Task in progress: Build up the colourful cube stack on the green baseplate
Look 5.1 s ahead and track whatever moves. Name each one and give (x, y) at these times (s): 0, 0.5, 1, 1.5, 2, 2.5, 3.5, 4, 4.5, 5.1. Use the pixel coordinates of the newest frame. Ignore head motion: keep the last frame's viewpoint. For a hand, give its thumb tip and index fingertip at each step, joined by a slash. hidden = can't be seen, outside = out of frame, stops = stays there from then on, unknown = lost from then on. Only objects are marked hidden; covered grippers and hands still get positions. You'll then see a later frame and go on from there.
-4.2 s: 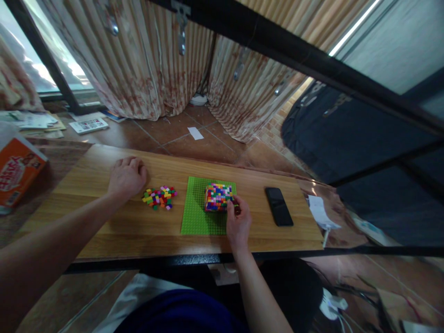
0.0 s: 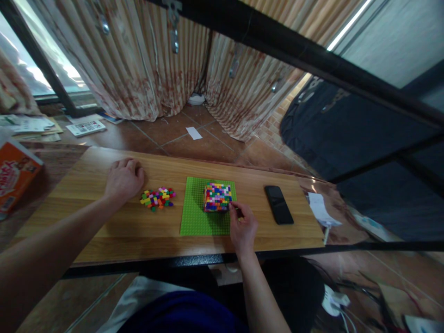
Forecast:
small lilac brick: hidden hidden hidden hidden hidden hidden (172, 210) (223, 218) (228, 206) (228, 204)
right hand: (233, 206)/(230, 205) (233, 207)/(229, 205) (234, 206)/(230, 204) (234, 205)/(231, 204) (233, 204)/(231, 204) (237, 212)/(234, 211) (172, 213)/(168, 212) (225, 219)/(220, 217) (231, 209)/(227, 205) (232, 206)/(226, 204)

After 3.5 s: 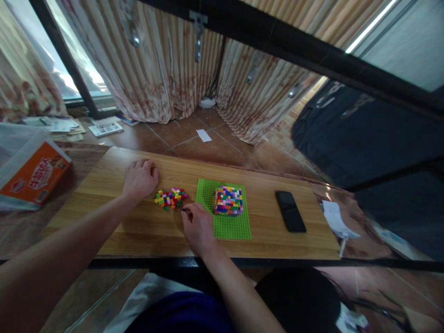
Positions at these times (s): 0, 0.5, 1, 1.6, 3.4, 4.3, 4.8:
small lilac brick: (183, 210) (233, 221) (239, 209) (239, 208) (239, 204) hidden hidden
right hand: (184, 213)/(180, 212) (236, 223)/(231, 220) (242, 212)/(238, 209) (242, 209)/(237, 207) (241, 203)/(239, 203) (177, 213)/(174, 208) (175, 210)/(173, 209)

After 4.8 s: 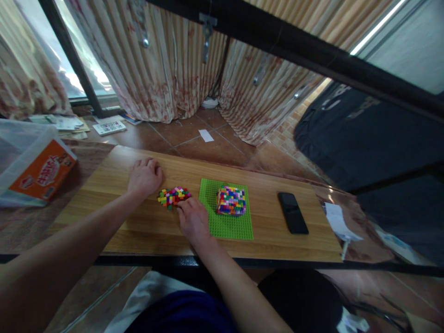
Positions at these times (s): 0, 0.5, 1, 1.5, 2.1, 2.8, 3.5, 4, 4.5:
small orange brick: (176, 206) (196, 211) (219, 216) (220, 207) (221, 206) (226, 204) hidden hidden hidden
right hand: (178, 209)/(176, 208) (183, 222)/(178, 219) (223, 220)/(217, 217) (226, 211)/(221, 208) (225, 212)/(218, 208) (230, 215)/(224, 206) (218, 242)/(212, 236) (206, 265)/(199, 260) (202, 262)/(199, 259)

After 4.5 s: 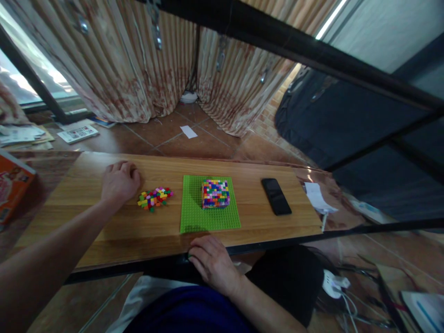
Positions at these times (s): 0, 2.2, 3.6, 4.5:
right hand: (191, 259)/(187, 256) (226, 200)/(227, 199) (239, 199)/(233, 202) (171, 199)/(168, 200)

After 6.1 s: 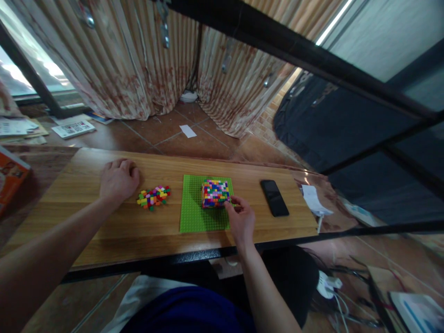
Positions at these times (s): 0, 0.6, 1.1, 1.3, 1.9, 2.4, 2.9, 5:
right hand: (227, 202)/(229, 198) (225, 201)/(226, 198) (219, 209)/(215, 206) (191, 220)/(184, 218) (162, 205)/(158, 202) (170, 212)/(161, 206) (169, 214)/(160, 208) (226, 204)/(225, 199)

